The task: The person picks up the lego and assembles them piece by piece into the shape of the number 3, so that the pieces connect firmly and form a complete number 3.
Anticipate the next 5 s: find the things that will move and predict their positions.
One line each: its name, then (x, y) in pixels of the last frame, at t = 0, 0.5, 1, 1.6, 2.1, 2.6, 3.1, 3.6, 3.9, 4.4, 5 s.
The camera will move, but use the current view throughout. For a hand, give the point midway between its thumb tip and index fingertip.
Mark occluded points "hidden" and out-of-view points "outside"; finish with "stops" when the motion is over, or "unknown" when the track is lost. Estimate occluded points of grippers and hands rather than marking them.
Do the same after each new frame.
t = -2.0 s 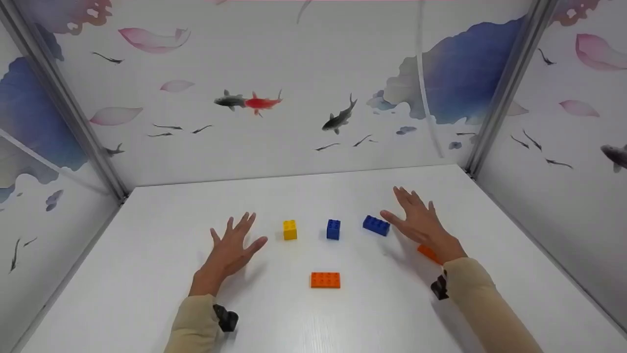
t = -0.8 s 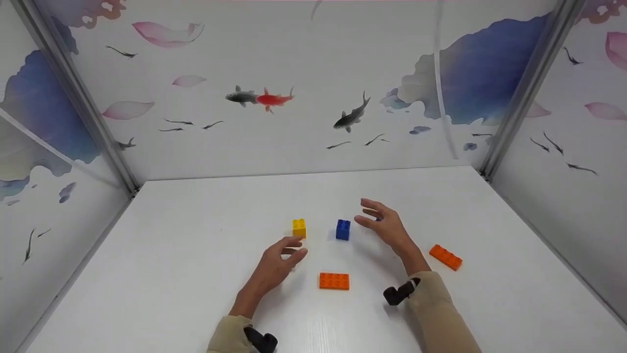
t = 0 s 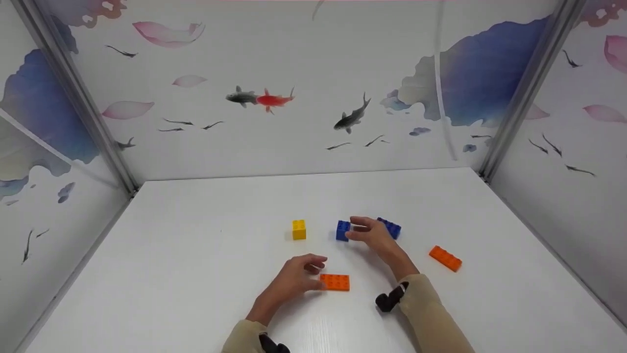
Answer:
small square blue brick: (343, 230) (343, 230) (342, 226) (339, 238) (341, 259) (341, 268) stops
right hand: (352, 226) (348, 229) (347, 224) (345, 235) (347, 256) (347, 265) (347, 269) stops

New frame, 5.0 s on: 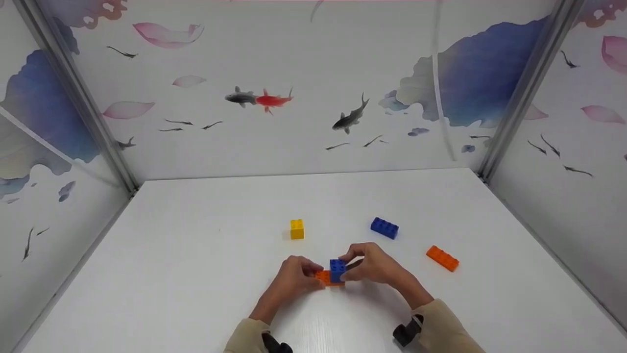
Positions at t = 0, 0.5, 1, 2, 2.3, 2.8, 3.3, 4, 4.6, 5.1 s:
right hand: (345, 271) (344, 269) (343, 269) (349, 262) (355, 254) (373, 221) (383, 210) (393, 218) (395, 228) (394, 229)

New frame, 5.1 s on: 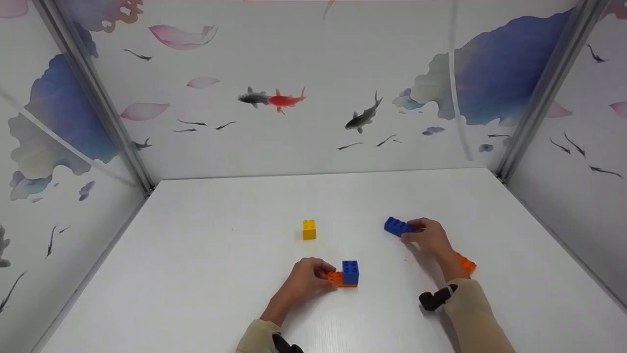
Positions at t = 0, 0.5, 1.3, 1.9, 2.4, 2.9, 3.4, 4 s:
long blue brick: (398, 227) (392, 219) (379, 217) (363, 227) (352, 252) (345, 261) stops
right hand: (409, 230) (403, 221) (392, 219) (376, 228) (365, 250) (358, 259) (356, 262) (355, 264)

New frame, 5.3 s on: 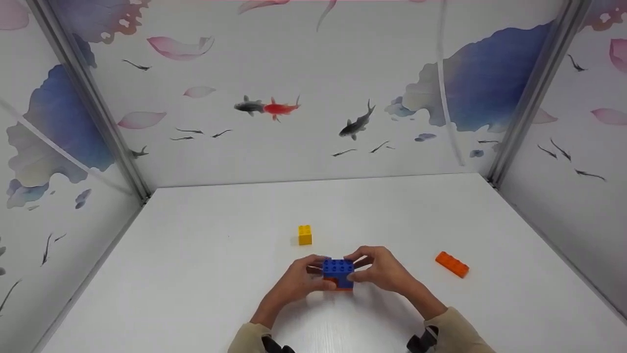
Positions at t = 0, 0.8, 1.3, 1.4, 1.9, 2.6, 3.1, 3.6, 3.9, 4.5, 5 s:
left hand: (339, 271) (335, 267) (335, 267) (335, 267) (335, 268) (320, 254) (308, 224) (308, 222) (307, 225) (307, 232) (307, 226)

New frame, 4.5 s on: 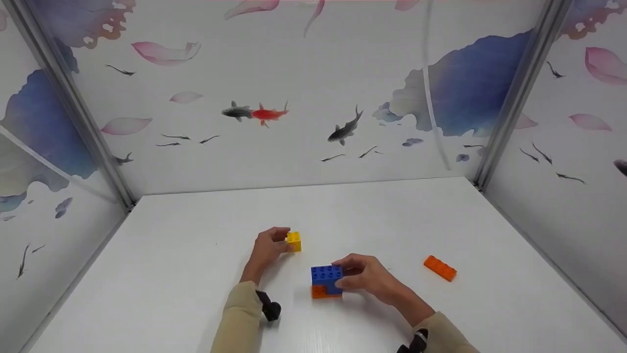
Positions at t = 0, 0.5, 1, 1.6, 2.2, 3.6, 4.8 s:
small yellow brick: (293, 241) (293, 237) (295, 234) (312, 241) (334, 257) (334, 262) (335, 263)
left hand: (296, 238) (296, 232) (300, 231) (316, 236) (337, 253) (337, 260) (338, 259)

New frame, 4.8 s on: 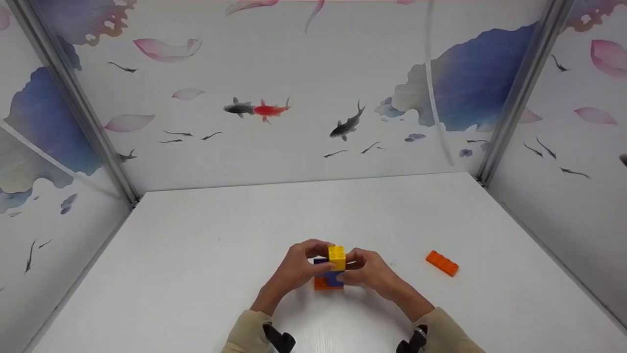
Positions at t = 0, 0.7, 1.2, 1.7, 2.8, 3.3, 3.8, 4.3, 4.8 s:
long orange brick: (442, 263) (442, 263) (442, 263) (442, 263) (442, 263) (441, 262) (442, 262) (439, 257) (426, 242)
left hand: (340, 254) (325, 265) stops
right hand: (343, 270) (342, 269) (347, 259) (385, 242) (453, 253) (448, 264) (448, 266) (447, 257) (436, 245)

